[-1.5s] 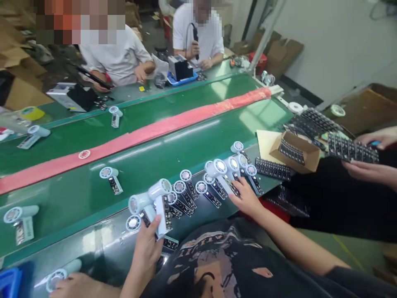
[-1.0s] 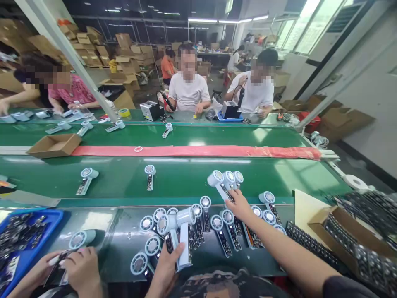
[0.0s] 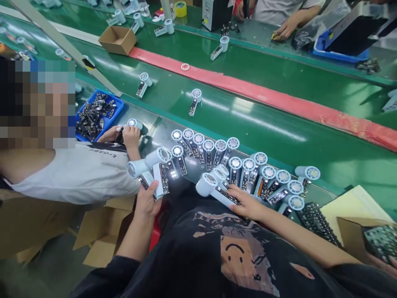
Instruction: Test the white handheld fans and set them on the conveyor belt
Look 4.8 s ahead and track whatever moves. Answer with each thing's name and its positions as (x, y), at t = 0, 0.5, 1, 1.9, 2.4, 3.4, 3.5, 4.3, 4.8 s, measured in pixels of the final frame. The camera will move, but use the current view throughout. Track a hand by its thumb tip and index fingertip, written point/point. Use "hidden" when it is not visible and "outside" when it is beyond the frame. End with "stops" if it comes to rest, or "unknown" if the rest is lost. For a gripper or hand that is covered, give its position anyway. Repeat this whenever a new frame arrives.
bunch of three white handheld fans: (216, 185) (213, 187) (257, 212) (281, 177) (268, 205) (295, 186) (298, 186) (309, 188) (309, 188)
white handheld fan: (140, 173) (150, 168) (158, 149) (176, 155) (220, 131) (206, 154) (209, 153) (233, 144) (242, 143)
white handheld fan: (159, 166) (167, 164) (171, 147) (192, 155) (232, 142) (219, 161) (222, 162) (247, 159) (271, 172)
left hand: (160, 179)/(153, 168) (166, 175)/(159, 170) (174, 156)/(163, 152) (193, 165)/(185, 160) (229, 149)/(222, 138) (218, 172)/(208, 166) (219, 172)/(211, 165) (244, 170)/(229, 154) (243, 154)/(239, 153)
right hand: (226, 207)/(219, 196) (216, 214)/(214, 201) (238, 229)/(244, 218) (266, 196)/(270, 187) (245, 215)/(253, 207) (279, 195)/(285, 190) (279, 195)/(287, 189) (272, 205)/(279, 201) (257, 177)/(268, 175)

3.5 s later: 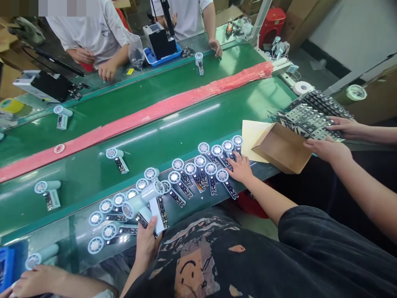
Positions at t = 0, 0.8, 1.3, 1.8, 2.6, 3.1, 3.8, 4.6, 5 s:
white handheld fan: (135, 211) (137, 191) (134, 191) (135, 195) (150, 197) (147, 197) (141, 196) stops
white handheld fan: (156, 201) (159, 189) (175, 187) (175, 190) (184, 187) (180, 184) (166, 186) (169, 189) (169, 192)
left hand: (158, 214)/(150, 215) (154, 208)/(150, 194) (136, 203)/(146, 195) (136, 210)/(145, 200) (157, 212)/(158, 199) (153, 212)/(154, 196) (142, 209)/(148, 196) (158, 222)/(151, 195) (159, 224)/(153, 200)
right hand: (224, 168)/(225, 159) (216, 190)/(220, 180) (166, 203)/(179, 187) (168, 208)/(182, 188) (180, 206)/(189, 183) (176, 202)/(185, 182) (158, 204)/(173, 187) (160, 210)/(175, 191) (162, 212)/(176, 194)

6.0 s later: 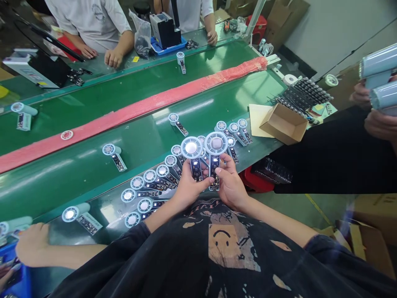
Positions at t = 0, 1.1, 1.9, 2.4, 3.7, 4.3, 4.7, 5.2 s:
white handheld fan: (193, 157) (193, 155) (192, 156) (192, 157) (200, 164) (223, 180) (231, 193) (226, 198)
white handheld fan: (215, 154) (214, 152) (213, 152) (215, 153) (225, 159) (245, 172) (251, 182) (248, 188)
left hand: (217, 178)/(199, 162) (215, 175)/(198, 160) (215, 176)/(197, 161) (202, 172)/(196, 161) (206, 175)/(204, 168) (233, 191)/(224, 183) (251, 207)/(230, 194) (247, 216)/(225, 196)
right hand: (213, 170)/(220, 157) (212, 169)/(218, 155) (211, 168)/(218, 155) (213, 166)/(219, 155) (223, 172)/(228, 160) (250, 191)/(245, 173) (258, 204)/(252, 181) (257, 211)/(248, 184)

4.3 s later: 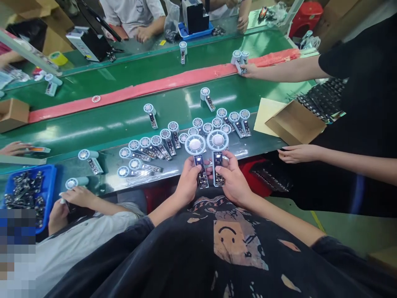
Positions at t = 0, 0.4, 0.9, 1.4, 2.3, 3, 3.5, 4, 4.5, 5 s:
white handheld fan: (197, 155) (198, 165) (190, 166) (179, 157) (177, 142) (185, 143) (187, 147) (186, 151) (183, 157) (181, 168)
white handheld fan: (218, 151) (219, 160) (211, 162) (200, 151) (202, 141) (207, 142) (209, 144) (208, 149) (205, 153) (207, 161)
left hand: (202, 165)/(199, 159) (209, 180)/(200, 168) (200, 183)/(193, 168) (187, 172)/(181, 160) (181, 159)/(181, 148) (189, 161)/(189, 148) (192, 164)/(190, 150) (191, 169)/(189, 154) (190, 174)/(187, 158) (188, 179)/(186, 174)
right hand: (214, 167)/(220, 154) (217, 179)/(222, 161) (210, 181)/(216, 161) (195, 170)/(206, 153) (194, 160)/(206, 146) (200, 158)/(211, 146) (202, 162)/(213, 149) (201, 166)/(212, 152) (200, 172)/(210, 155) (205, 173)/(209, 162)

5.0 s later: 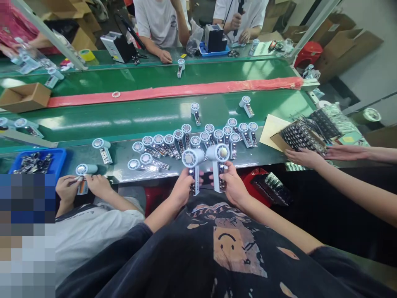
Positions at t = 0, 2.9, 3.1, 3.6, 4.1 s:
white handheld fan: (193, 166) (131, 156) (199, 142) (207, 148) (200, 158)
white handheld fan: (218, 162) (278, 117) (229, 127) (238, 137) (229, 141)
left hand: (199, 177)/(197, 172) (146, 166)/(162, 154) (203, 158)/(197, 140) (219, 172)/(205, 147) (218, 182)/(197, 154)
right hand: (216, 173)/(219, 164) (245, 134)/(227, 129) (226, 148)/(226, 128) (235, 160)/(235, 137) (226, 173)/(224, 143)

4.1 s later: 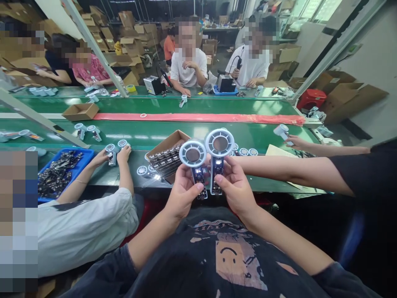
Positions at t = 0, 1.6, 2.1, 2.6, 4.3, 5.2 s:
white handheld fan: (195, 165) hidden hidden (71, 166) (196, 117) (188, 111)
white handheld fan: (219, 155) hidden hidden (89, 158) (200, 113) (195, 111)
cardboard box for circuit boards: (168, 155) (104, 146) (90, 158) (104, 158) stops
white handheld fan: (111, 153) (111, 153) (111, 153) (111, 153) (145, 121) (140, 130)
white handheld fan: (123, 146) (123, 146) (123, 146) (123, 146) (147, 143) (177, 144)
right hand: (213, 180)/(216, 156) (121, 137)/(125, 132) (103, 149)/(111, 148) (113, 139)/(114, 142) (196, 126)/(205, 120) (163, 145)/(165, 147)

